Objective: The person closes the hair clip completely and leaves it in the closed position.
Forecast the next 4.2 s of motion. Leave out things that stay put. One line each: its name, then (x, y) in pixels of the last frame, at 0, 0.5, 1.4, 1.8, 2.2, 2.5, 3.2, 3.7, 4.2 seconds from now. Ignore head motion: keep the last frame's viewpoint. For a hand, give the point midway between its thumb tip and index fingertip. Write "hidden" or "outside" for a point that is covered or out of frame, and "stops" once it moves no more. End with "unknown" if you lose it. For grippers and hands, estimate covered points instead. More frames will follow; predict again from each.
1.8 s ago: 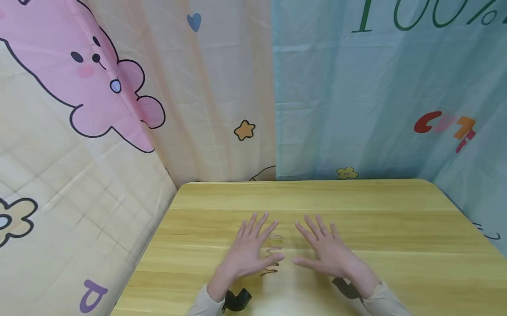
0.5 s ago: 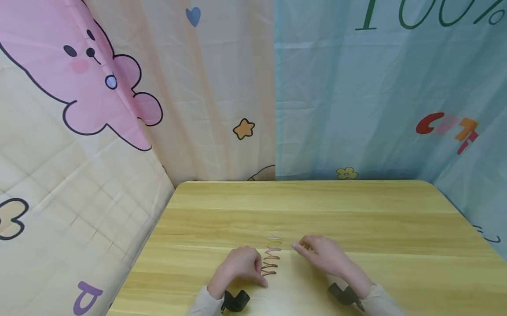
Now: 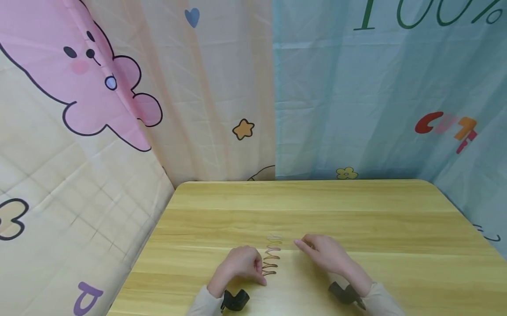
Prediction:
red snap hair clip: (269, 273) (269, 275) (271, 274) (276, 269) (278, 263) (278, 262) (281, 260) (283, 257) (283, 254)
left hand: (261, 283) (261, 282) (263, 280) (267, 276) (270, 272) (270, 270) (273, 266) (275, 258) (278, 255)
right hand: (298, 248) (299, 248) (292, 253) (288, 261) (284, 269) (282, 269) (286, 267) (287, 264) (287, 260)

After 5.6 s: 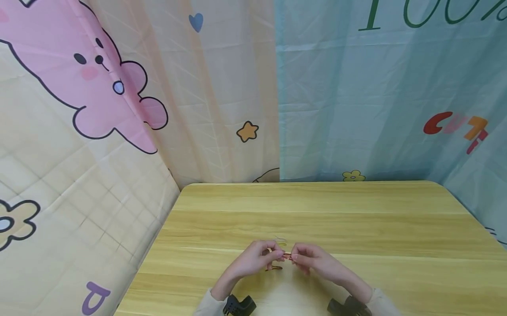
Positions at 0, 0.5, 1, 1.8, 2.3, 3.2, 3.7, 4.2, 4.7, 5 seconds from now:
red snap hair clip: (288, 256) (288, 255) (288, 256) (289, 259) (289, 260) (291, 269) (292, 272) (294, 274) stops
left hand: (282, 259) (282, 257) (282, 258) (283, 261) (284, 263) (283, 272) (275, 271) (270, 269) stops
right hand: (292, 262) (293, 262) (294, 262) (295, 265) (295, 263) (296, 272) (299, 275) stops

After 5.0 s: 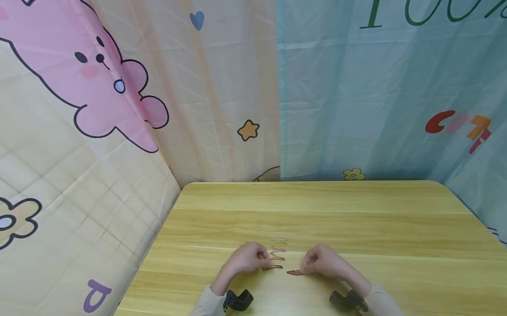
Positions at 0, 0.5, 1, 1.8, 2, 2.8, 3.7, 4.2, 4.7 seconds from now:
reddish-brown snap hair clip: (275, 267) (275, 267) (275, 267) (275, 267) (275, 267) (276, 269) (279, 265) (282, 264) (286, 266)
left hand: (269, 267) (268, 267) (268, 269) (268, 273) (268, 274) (268, 275) (271, 272) (274, 271) (279, 273)
right hand: (302, 273) (301, 273) (300, 271) (300, 270) (300, 270) (301, 271) (299, 269) (293, 268) (291, 271)

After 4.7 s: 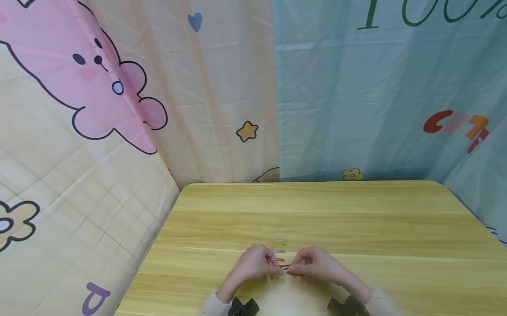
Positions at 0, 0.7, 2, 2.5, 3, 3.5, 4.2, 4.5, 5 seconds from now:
reddish-brown snap hair clip: (285, 267) (287, 267) (289, 258) stops
left hand: (279, 274) (281, 275) (283, 261) (285, 260) (284, 262) (283, 264) (283, 263) (283, 261) (282, 258)
right hand: (291, 273) (290, 274) (291, 264) (291, 263) (292, 265) (292, 265) (292, 263) stops

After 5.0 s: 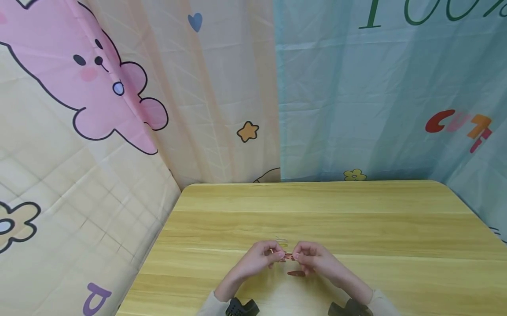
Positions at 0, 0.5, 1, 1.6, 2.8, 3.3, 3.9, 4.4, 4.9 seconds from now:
reddish-brown snap hair clip: (289, 256) (289, 256) (289, 256) (290, 258) (293, 261) (297, 264) stops
left hand: (283, 259) (283, 259) (284, 259) (283, 260) (272, 259) (270, 262) (271, 264) stops
right hand: (292, 260) (293, 261) (293, 261) (293, 262) (298, 262) (301, 264) stops

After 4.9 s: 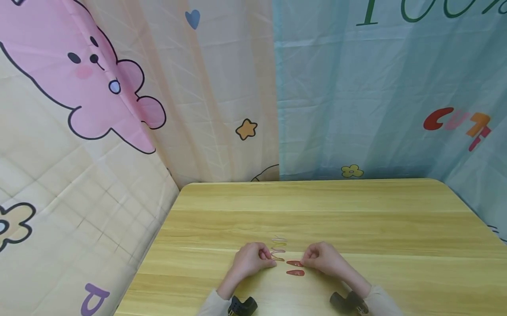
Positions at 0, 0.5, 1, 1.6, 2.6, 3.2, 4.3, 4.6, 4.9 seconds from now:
left hand: (271, 264) (270, 264) (270, 265) (270, 265) (275, 268) (279, 270) (280, 266) (280, 263) (281, 260)
right hand: (301, 265) (301, 265) (301, 265) (301, 265) (297, 261) (290, 265) stops

